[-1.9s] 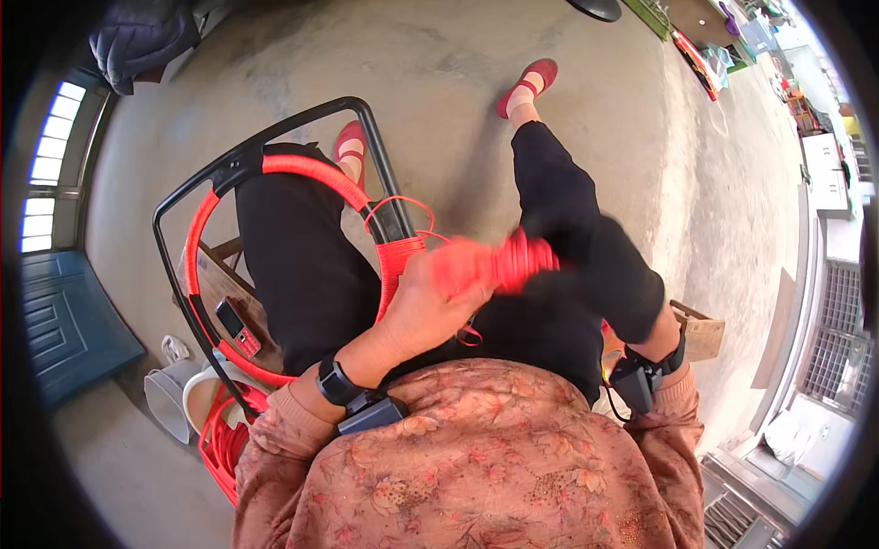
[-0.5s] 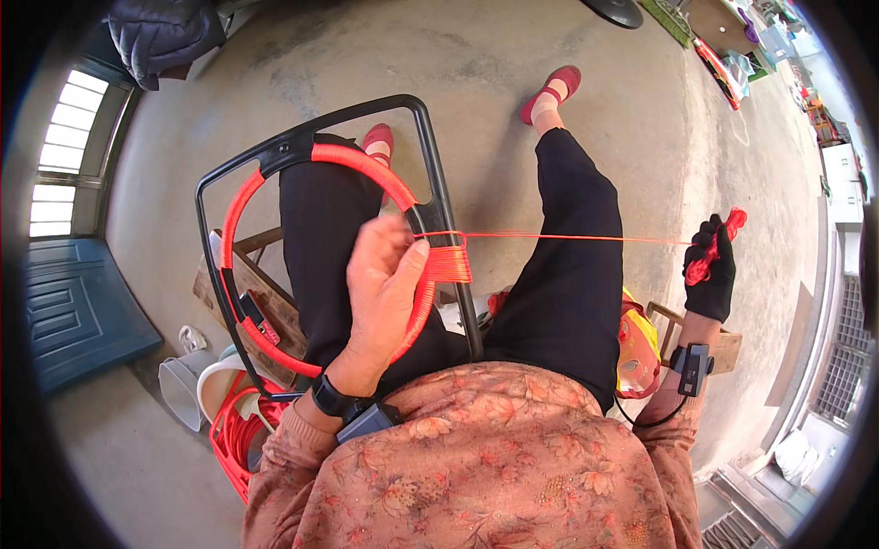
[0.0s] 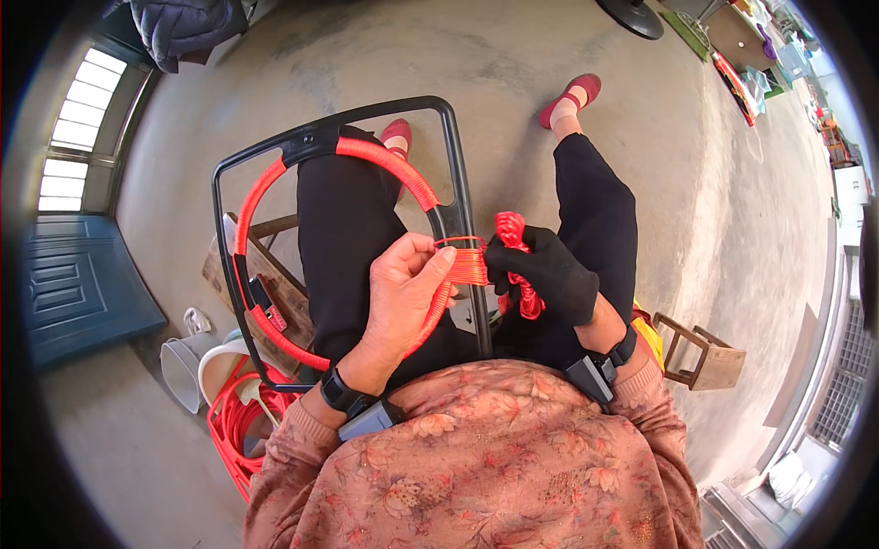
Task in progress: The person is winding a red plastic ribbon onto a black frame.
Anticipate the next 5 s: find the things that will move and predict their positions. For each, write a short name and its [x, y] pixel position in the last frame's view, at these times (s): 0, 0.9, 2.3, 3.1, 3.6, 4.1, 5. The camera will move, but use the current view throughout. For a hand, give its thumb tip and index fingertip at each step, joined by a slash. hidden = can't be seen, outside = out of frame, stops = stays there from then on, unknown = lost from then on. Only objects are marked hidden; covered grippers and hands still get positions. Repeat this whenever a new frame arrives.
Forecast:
bundle of red plastic ribbon: [518, 264] [532, 299] [688, 255] [564, 255] [599, 237] [410, 200] [402, 207]
left hand: [448, 250]/[446, 255] [436, 242]/[452, 242] [445, 238]/[452, 247] [438, 238]/[444, 247] [439, 236]/[444, 230] [414, 233]/[420, 213] [428, 229]/[432, 210]
right hand: [490, 255]/[482, 257] [527, 326]/[518, 291] [688, 244]/[680, 242] [586, 187]/[574, 203] [571, 214]/[587, 193] [502, 216]/[498, 209] [492, 195]/[475, 196]

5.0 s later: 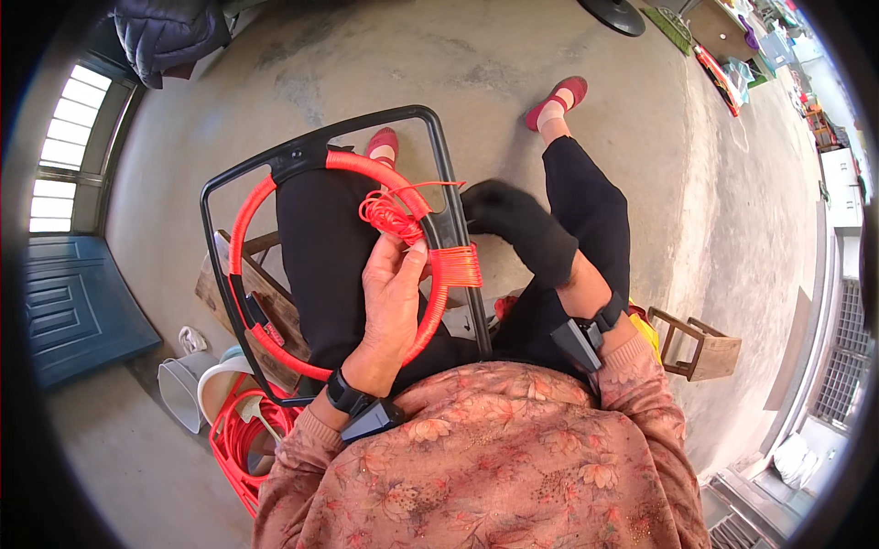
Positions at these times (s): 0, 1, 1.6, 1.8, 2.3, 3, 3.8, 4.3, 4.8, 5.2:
bundle of red plastic ribbon: [393, 220] [597, 218] [510, 250] [509, 258] [677, 236] [415, 253] [588, 223] [595, 237] [566, 252] [579, 246]
left hand: [421, 241]/[424, 221] [435, 246]/[441, 248] [439, 252]/[438, 250] [442, 254]/[440, 255] [416, 243]/[430, 241] [425, 255]/[431, 245] [420, 240]/[426, 243] [423, 242]/[430, 244] [413, 238]/[422, 238] [425, 241]/[439, 257]
right hand: [483, 204]/[466, 205] [589, 239]/[585, 221] [497, 243]/[482, 239] [484, 265]/[489, 277] [696, 216]/[681, 208] [452, 272]/[452, 215] [607, 215]/[605, 198] [600, 238]/[594, 214] [573, 200]/[556, 216] [589, 192]/[588, 209]

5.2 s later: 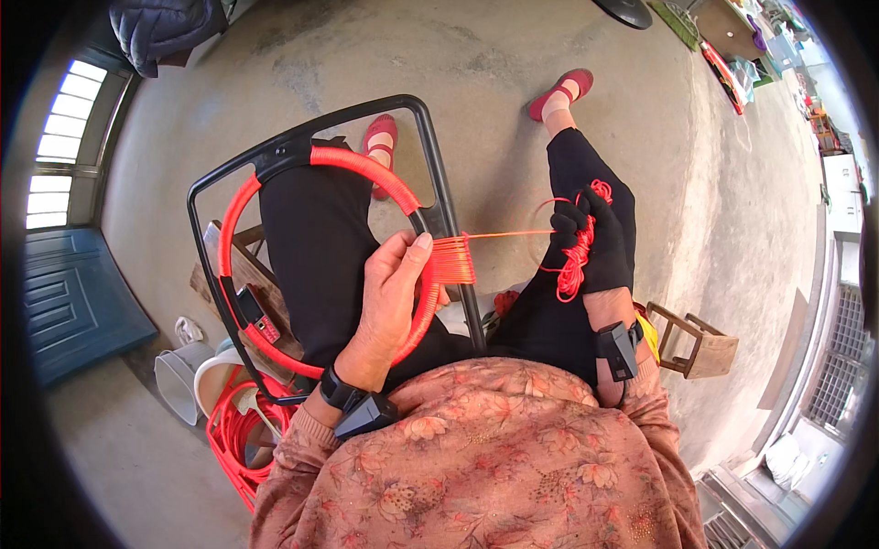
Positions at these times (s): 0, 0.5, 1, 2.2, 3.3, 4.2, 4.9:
bundle of red plastic ribbon: [581, 243] [596, 223] [430, 218] [565, 232] [495, 297] [500, 233] [516, 254]
left hand: [422, 237]/[437, 254] [433, 243]/[435, 249] [400, 235]/[406, 215] [416, 242]/[420, 231] [430, 247]/[441, 242] [412, 244]/[406, 230] [415, 237]/[418, 224]
right hand: [593, 188]/[591, 206] [590, 225]/[596, 210] [488, 230]/[488, 209] [564, 214]/[549, 205] [493, 319]/[479, 284] [526, 235]/[514, 205] [503, 249]/[490, 256]

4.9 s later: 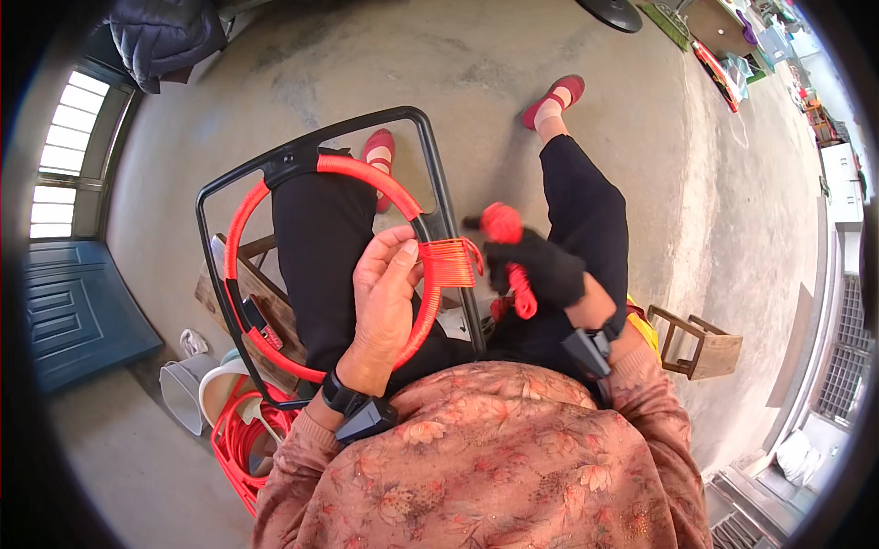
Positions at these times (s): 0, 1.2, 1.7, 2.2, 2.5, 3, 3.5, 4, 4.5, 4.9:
black frame with red-wrapped ring: [331, 258] [326, 257] [327, 258] [333, 264] [336, 268] [340, 273] [336, 268] [326, 259] [330, 261] [345, 270]
bundle of red plastic ribbon: [511, 258] [531, 240] [529, 246] [499, 242] [501, 264] [500, 276] [568, 213] [428, 212] [429, 225] [432, 231]
left hand: [410, 243]/[413, 231] [406, 242]/[409, 235] [446, 255]/[451, 243] [463, 274]/[465, 265] [423, 250]/[432, 260] [438, 264]/[445, 277] [405, 243]/[431, 241] [397, 244]/[407, 230] [402, 242]/[411, 229] [417, 250]/[419, 229]
right hand: [498, 254]/[486, 261] [526, 199]/[502, 210] [533, 198]/[516, 215] [482, 220]/[485, 240] [473, 257]/[480, 271] [473, 268]/[483, 284] [546, 208]/[550, 203] [452, 390]/[399, 320] [517, 548]/[529, 534] [579, 540]/[567, 532]

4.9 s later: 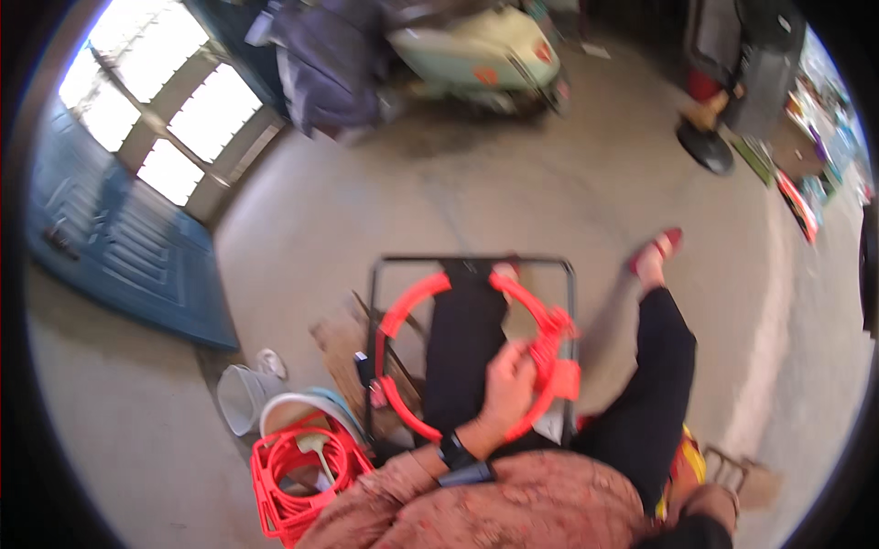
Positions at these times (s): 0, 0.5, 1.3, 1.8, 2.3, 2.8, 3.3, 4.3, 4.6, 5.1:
bundle of red plastic ribbon: [547, 343] [517, 335] [750, 382] [608, 361] [643, 376] [531, 354] [607, 338] [599, 372] [608, 349] [623, 341]
left hand: [532, 355]/[537, 340] [526, 353]/[535, 337] [534, 351]/[537, 338] [540, 356]/[540, 350] [538, 350]/[543, 356] [525, 352]/[532, 345] [528, 351]/[524, 337] [533, 345]/[536, 346] [539, 347]/[559, 359] [545, 353]/[550, 349]
right hand: outside [564, 347]/[555, 338] [769, 348]/[756, 349] [594, 351]/[589, 368] [644, 373]/[637, 366] [559, 367]/[571, 321] [590, 353]/[594, 328] [587, 357]/[577, 364] [615, 311]/[603, 320] [613, 334]/[614, 327]

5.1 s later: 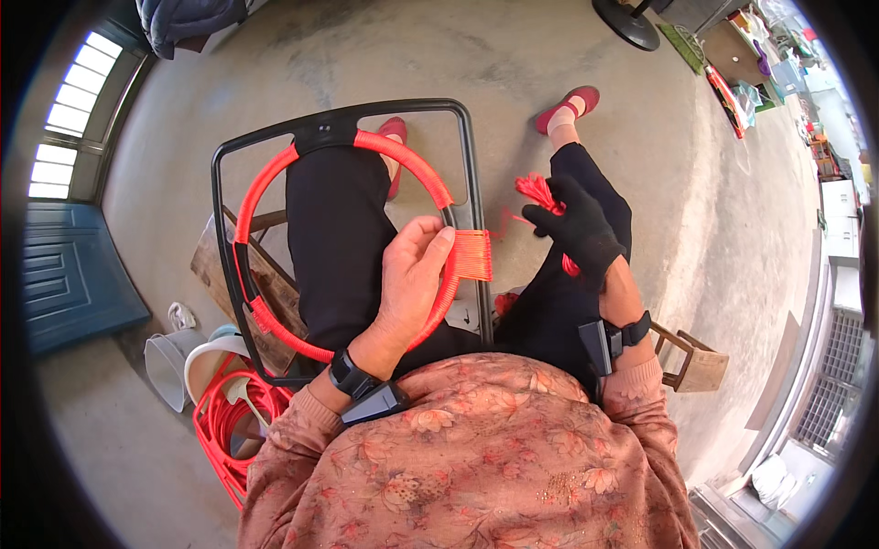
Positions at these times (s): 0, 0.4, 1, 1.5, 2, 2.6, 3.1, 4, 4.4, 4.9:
bundle of red plastic ribbon: [548, 213] [434, 210] [390, 209] [426, 200] [695, 247] [509, 263] [613, 235] [513, 252] [552, 224] [520, 256]
left hand: [448, 235]/[454, 228] [418, 227]/[417, 202] [414, 227]/[425, 213] [424, 225]/[440, 213] [430, 230]/[432, 213] [434, 231]/[441, 226] [433, 232]/[438, 227] [445, 235]/[447, 231] [449, 236]/[450, 235] [462, 241]/[462, 236]
right hand: [534, 204]/[534, 196] [477, 198]/[479, 181] [473, 230]/[461, 215] [471, 231]/[465, 221] [726, 224]/[714, 236] [490, 238]/[484, 246] [619, 229]/[613, 216] [492, 234]/[484, 245] [520, 217]/[513, 222] [498, 248]/[497, 263]

